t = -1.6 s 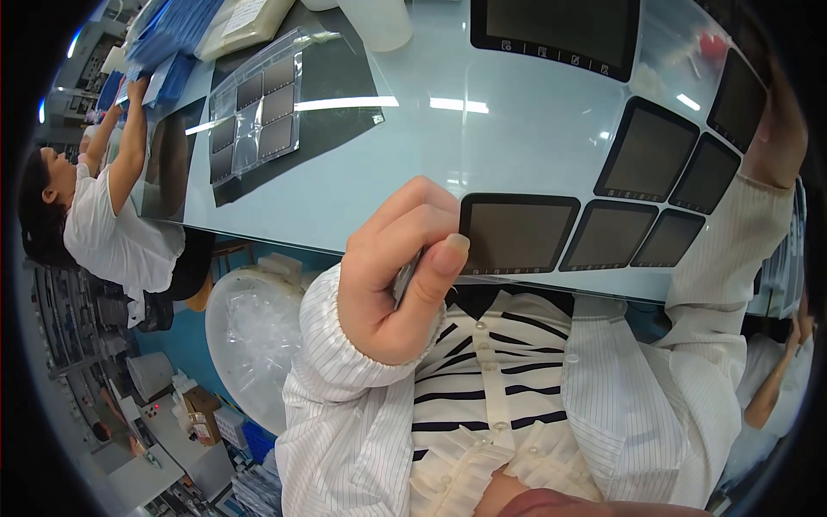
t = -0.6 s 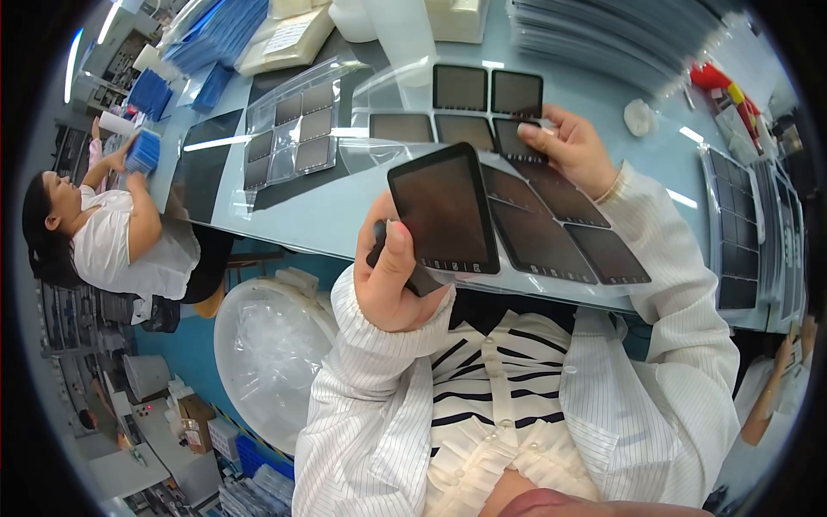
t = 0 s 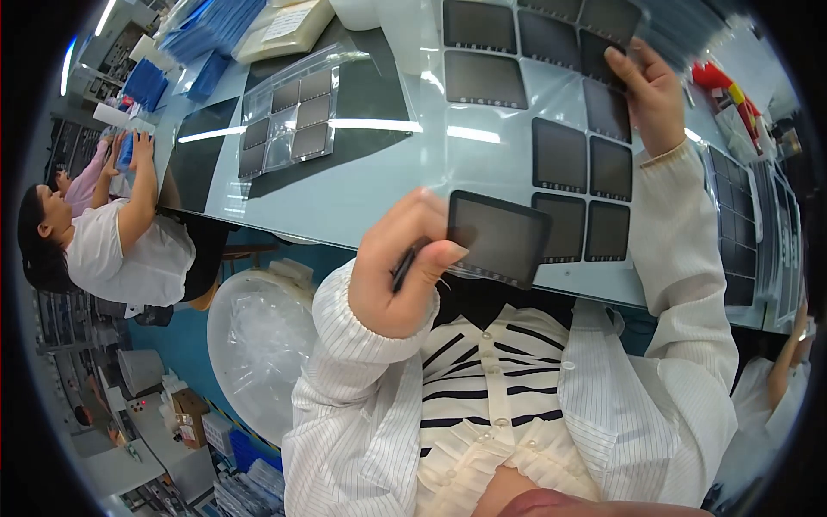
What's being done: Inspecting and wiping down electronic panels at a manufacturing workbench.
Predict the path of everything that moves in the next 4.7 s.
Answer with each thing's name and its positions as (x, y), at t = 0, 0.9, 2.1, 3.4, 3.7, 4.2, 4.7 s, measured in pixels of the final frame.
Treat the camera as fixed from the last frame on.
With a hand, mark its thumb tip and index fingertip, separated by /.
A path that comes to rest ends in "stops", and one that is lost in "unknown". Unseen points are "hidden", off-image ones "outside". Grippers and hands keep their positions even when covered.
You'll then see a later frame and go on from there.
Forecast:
clear sheet with many black panels: (545, 116) (548, 158) (507, 181) stops
small bunch of black panels: (404, 268) (408, 273) (354, 278) hidden hidden hidden hidden
black display panel: (498, 239) (490, 249) (464, 308) hidden hidden hidden hidden
left hand: (454, 243)/(443, 252) (455, 259)/(449, 263) (337, 242)/(382, 239) (244, 240)/(258, 241) (207, 251)/(219, 253) (257, 183)/(234, 174) (258, 160)/(225, 160)
right hand: (612, 60)/(607, 42) (617, 86)/(607, 65) (488, 307)/(488, 292) (466, 337)/(478, 315) (466, 341)/(482, 322) (472, 302)/(473, 293) (486, 306)/(471, 293)

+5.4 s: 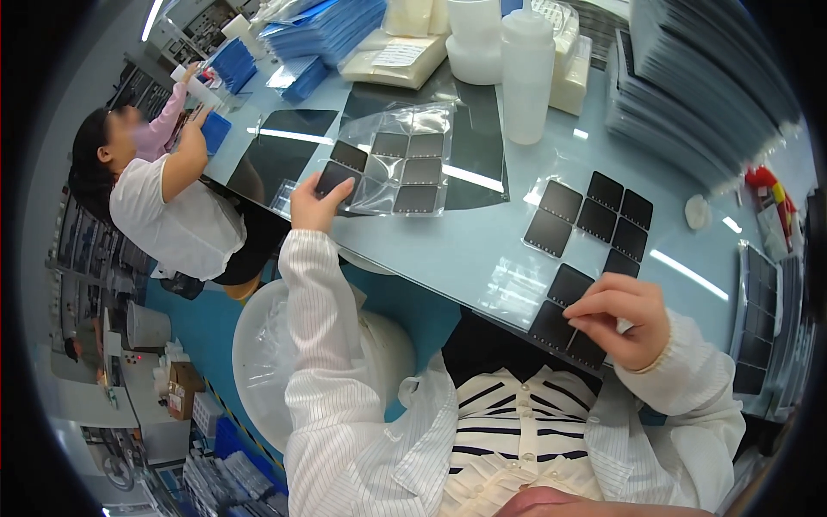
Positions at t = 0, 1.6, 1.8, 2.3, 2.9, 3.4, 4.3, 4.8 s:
clear sheet with a few black panels: (384, 168) (420, 275) (375, 264) (353, 275) (368, 252) (396, 261) (425, 271) (373, 237)
black display panel: (390, 145) (485, 271) (555, 288) (586, 198) (564, 177) stops
black display panel: (349, 156) (400, 232) (299, 214) (296, 234) (325, 227) (391, 242) (516, 319) (582, 275)
black display panel: (337, 182) (343, 251) (282, 250) (264, 281) (288, 276) (334, 290) (372, 278) (294, 246)
left hand: (350, 184)/(339, 180) (322, 250)/(355, 218) (249, 263)/(273, 230) (248, 286)/(264, 248) (265, 278)/(288, 235) (283, 306)/(341, 246) (316, 265)/(365, 247) (244, 251)/(302, 215)
right hand: (585, 321)/(575, 315) (496, 323)/(471, 239) (545, 336)/(528, 244) (583, 219)/(589, 179) (564, 193)/(571, 178) (471, 294)/(478, 218) (526, 377)/(511, 258) (581, 300)/(593, 264)

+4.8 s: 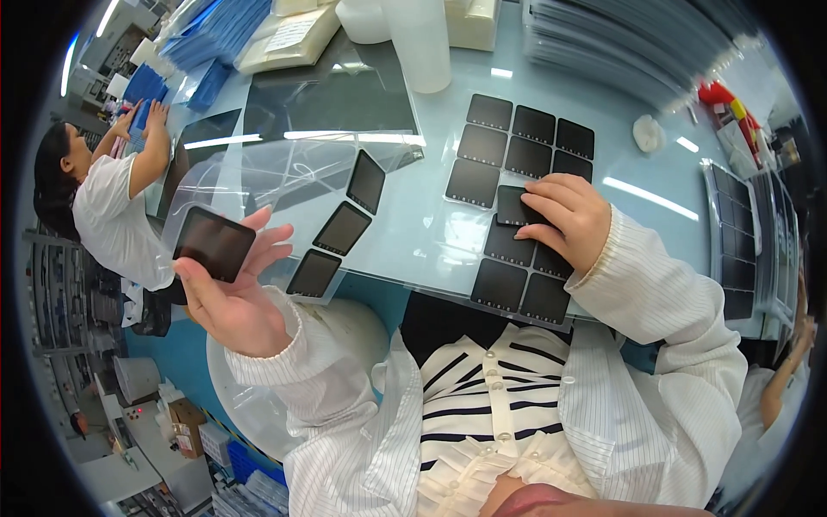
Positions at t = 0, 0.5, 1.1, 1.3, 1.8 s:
clear sheet with a few black panels: (282, 213) (280, 223) (318, 236) (308, 229) (270, 223)
black display panel: (215, 244) (209, 267) (256, 262) (270, 269) (349, 250)
left hand: (170, 262)/(218, 212) (164, 294)/(207, 228) (201, 296)/(271, 223) (217, 297)/(290, 229) (367, 282)/(341, 277)
right hand: (528, 233)/(532, 192) (525, 223)/(534, 190) (493, 255)/(494, 190) (430, 273)/(421, 171) (384, 302)/(346, 199)

